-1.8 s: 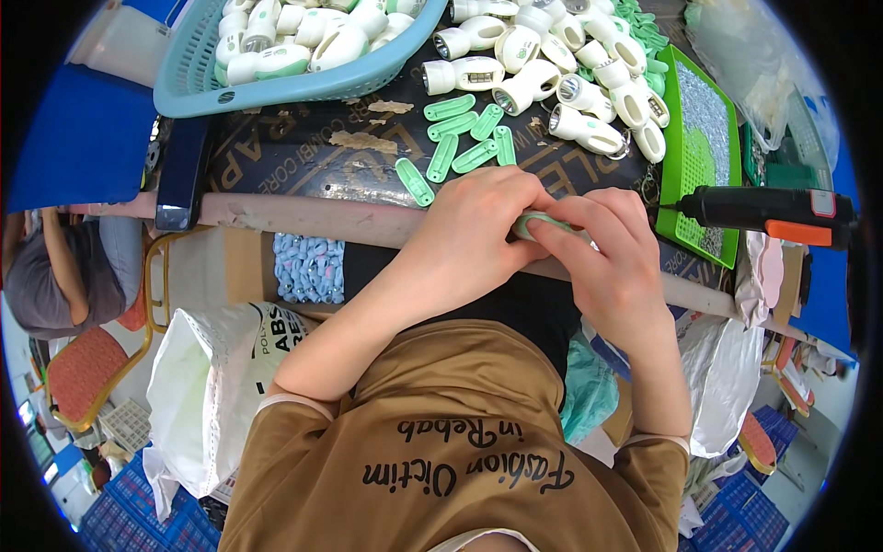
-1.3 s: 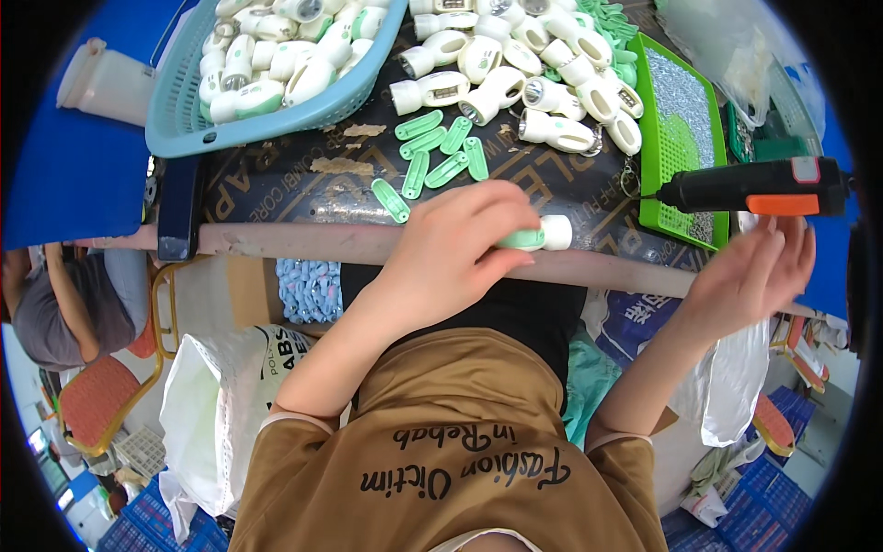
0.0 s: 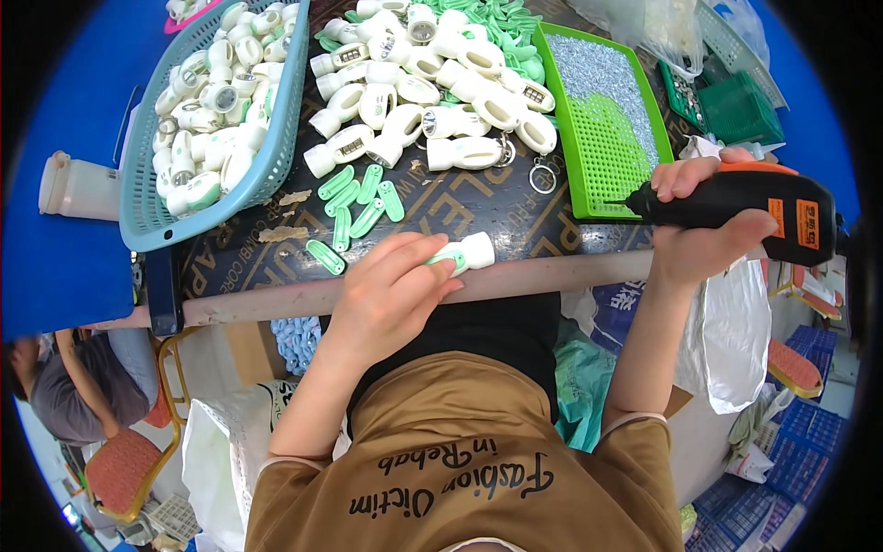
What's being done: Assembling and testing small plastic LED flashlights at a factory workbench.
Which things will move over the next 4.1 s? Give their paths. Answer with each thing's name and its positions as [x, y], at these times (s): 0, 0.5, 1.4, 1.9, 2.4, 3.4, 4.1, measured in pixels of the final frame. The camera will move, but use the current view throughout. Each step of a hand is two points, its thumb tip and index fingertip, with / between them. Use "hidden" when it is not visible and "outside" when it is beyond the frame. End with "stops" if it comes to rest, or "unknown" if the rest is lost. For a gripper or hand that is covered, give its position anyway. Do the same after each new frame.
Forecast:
black and orange electric screwdriver: [738, 207] [729, 200] [666, 238] [595, 244] [565, 248] [564, 232] [683, 146]
small white flashlight: [457, 257] [457, 256] [463, 253] [463, 255] [463, 256] [465, 257] [469, 294]
left hand: [454, 286]/[446, 268] [453, 285]/[444, 269] [460, 282]/[449, 266] [462, 280]/[451, 268] [464, 279]/[452, 268] [463, 279]/[454, 266] [420, 276]/[443, 270]
right hand: [779, 238]/[725, 140] [767, 217]/[705, 140] [832, 377]/[725, 131] [792, 363]/[620, 107] [763, 390]/[587, 150] [792, 381]/[666, 115] [547, 287]/[535, 191]

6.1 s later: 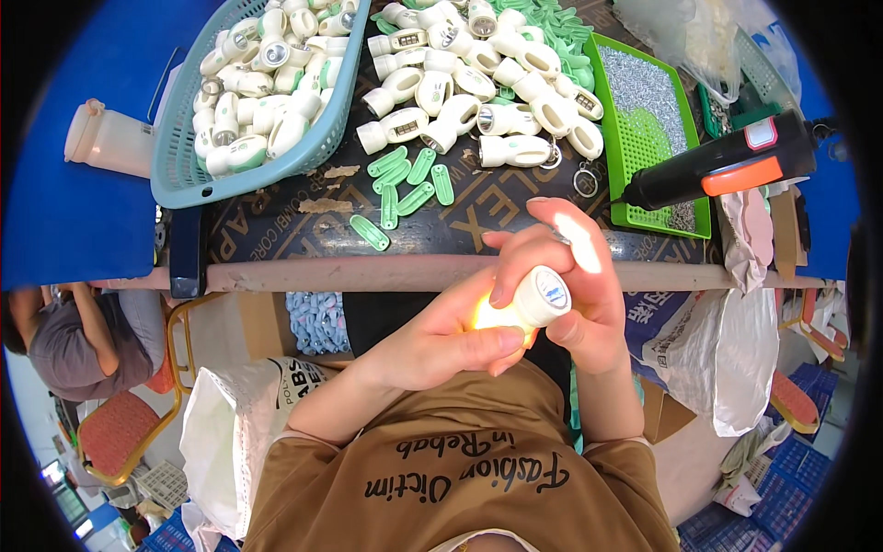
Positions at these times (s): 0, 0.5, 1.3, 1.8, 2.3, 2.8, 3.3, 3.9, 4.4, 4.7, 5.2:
small white flashlight: [519, 305] [520, 304] [244, 99] hidden hidden hidden hidden hidden hidden hidden hidden
small white flashlight: [515, 150] [515, 150] [515, 150] [519, 154] [475, 240] [415, 223] [506, 244] [496, 249] [498, 247] stops
green oval battery cover: [443, 184] [443, 184] [443, 184] [443, 184] [443, 184] [500, 228] [556, 268] [477, 253] [485, 248] stops
left hand: [518, 333]/[551, 290] [511, 331]/[545, 291] [264, 116]/[231, 70] [409, 225]/[420, 204] [473, 272]/[469, 210] [418, 246]/[412, 193] [497, 262]/[499, 221] [496, 266]/[504, 226] [495, 265]/[500, 227] [495, 268]/[501, 227] [502, 266]/[502, 230]

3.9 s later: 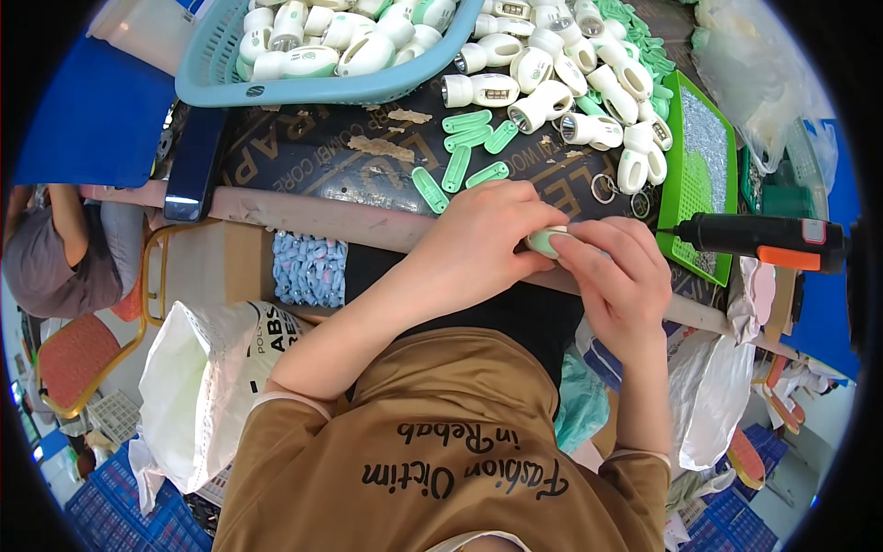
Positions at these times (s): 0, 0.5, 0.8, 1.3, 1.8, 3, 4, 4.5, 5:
black and orange electric screwdriver: [762, 239] [762, 239] [762, 239] [762, 239] [773, 293] [785, 277] [787, 281] [754, 279] [750, 276]
small white flashlight: [555, 243] [556, 241] [562, 240] [569, 245] [572, 245] stops
green oval battery cover: [544, 243] [547, 239] [550, 238] [552, 245] [558, 243] [555, 241] [554, 244] [561, 245] [564, 245]
left hand: [543, 259]/[563, 222] [543, 258]/[559, 222] [542, 261]/[558, 222] [552, 261]/[564, 226] [538, 269]/[553, 249] [541, 262]/[545, 249] [544, 266]/[549, 249] stops
right hand: [574, 268]/[565, 238] [563, 269]/[555, 238] [567, 267]/[560, 237] [781, 269]/[790, 202] [777, 305]/[784, 246] [818, 314]/[788, 228] [824, 330]/[796, 235] [829, 393]/[793, 222] [814, 412]/[776, 213]

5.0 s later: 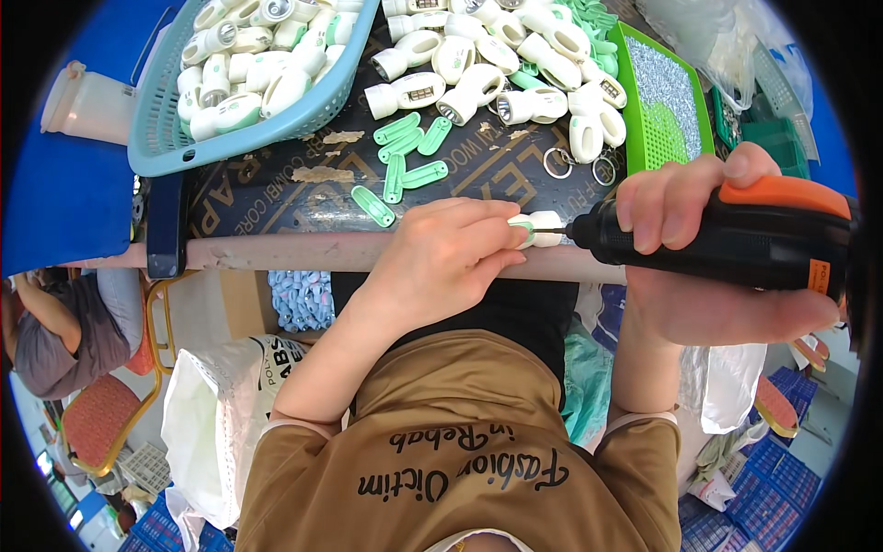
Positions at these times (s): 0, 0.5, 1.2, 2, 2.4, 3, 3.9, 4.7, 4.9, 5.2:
black and orange electric screwdriver: [720, 235] [710, 258] [692, 247] [745, 174] stops
small white flashlight: [527, 230] [527, 230] [533, 227] [531, 234] [543, 265] [524, 288] [518, 288] [229, 109] [184, 87] [184, 87]
small white flashlight: [585, 128] [585, 128] [585, 128] [585, 128] [585, 128] [585, 128] [585, 128] [587, 120] [584, 169] [505, 215]
left hand: [515, 256]/[515, 240] [516, 255]/[516, 238] [518, 252]/[522, 236] [491, 209]/[531, 212] [528, 298]/[555, 245] [526, 323]/[546, 291] [514, 324]/[538, 279] [250, 98]/[245, 43] [480, 220]/[483, 169] [485, 251]/[492, 179]
right hand: [826, 392]/[742, 148] [794, 434]/[727, 184] [809, 394]/[728, 158] [609, 256]/[608, 172] [588, 281]/[544, 221] [539, 331]/[541, 208] [549, 357]/[546, 187] [572, 141]/[610, 90] [576, 195]/[592, 110] [533, 240]/[556, 153]

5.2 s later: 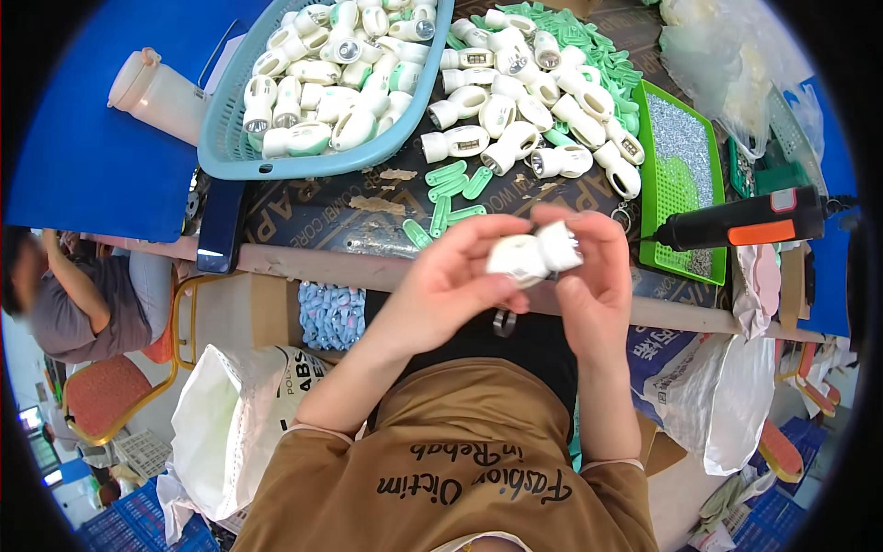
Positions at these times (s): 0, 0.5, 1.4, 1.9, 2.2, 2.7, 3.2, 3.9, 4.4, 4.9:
black and orange electric screwdriver: [741, 221] [741, 221] [741, 221] [741, 221] [741, 221] [741, 221] [755, 265] [778, 274] [770, 272] [768, 269]
small white flashlight: [533, 255] [405, 228] [549, 275] [545, 271] [546, 268] [547, 272] [547, 272] [542, 269] stops
green oval battery cover: [466, 214] [480, 220] [537, 274] [528, 267] [530, 267] [542, 273] stops
left hand: [514, 285]/[523, 225] [379, 280]/[378, 208] [534, 286]/[540, 256] [537, 284]/[532, 263] [540, 288]/[536, 261] [537, 293]/[536, 269] [537, 294]/[535, 277] [532, 292]/[530, 276] stops
right hand: [554, 277]/[577, 206] [501, 236]/[495, 218] [566, 294]/[550, 275] [552, 289]/[537, 262] [556, 288]/[541, 268] [753, 258]/[770, 193] [745, 295]/[739, 230] [792, 321]/[778, 213] [785, 309]/[740, 213] [782, 302]/[738, 210]

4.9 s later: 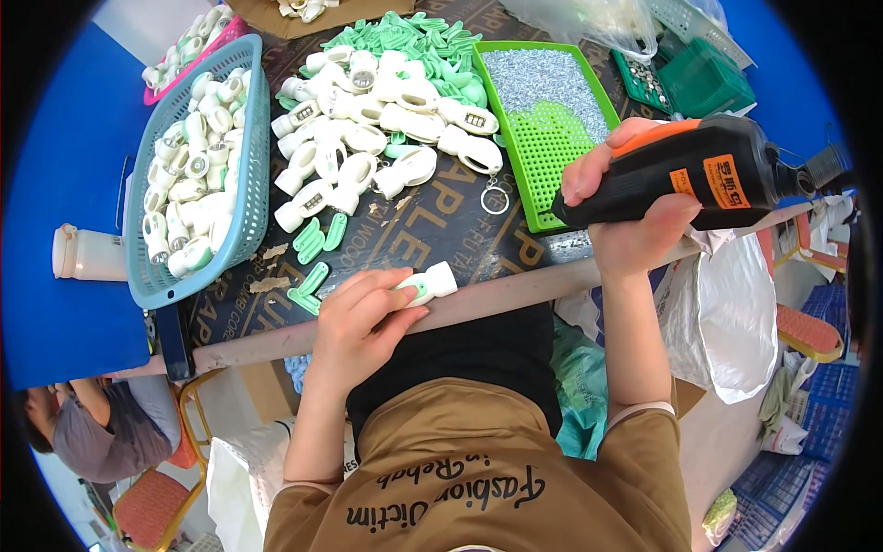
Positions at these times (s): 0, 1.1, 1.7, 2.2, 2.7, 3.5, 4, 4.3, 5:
black and orange electric screwdriver: [669, 177] [488, 271] [497, 261] [514, 255] [528, 248] [627, 174] stops
small white flashlight: [424, 286] [429, 284] [430, 284] [432, 284] [433, 284] [418, 293] [290, 312] [285, 311] [236, 309]
small white flashlight: [406, 171] [406, 171] [406, 171] [406, 171] [406, 171] [406, 171] [406, 171] [405, 173] [422, 184]
left hand: [422, 312]/[407, 296] [434, 308]/[421, 294] [435, 308]/[423, 295] [436, 307]/[424, 294] [436, 308]/[424, 296] [419, 313]/[415, 290] [265, 321]/[293, 279] [278, 333]/[302, 282] [249, 316]/[242, 292]
right hand: [694, 213]/[607, 124] [711, 442]/[494, 182] [724, 379]/[502, 148] [738, 352]/[524, 144] [733, 317]/[538, 146] [630, 325]/[676, 279] [413, 215]/[401, 188] [416, 203]/[398, 163] [422, 209]/[406, 171]

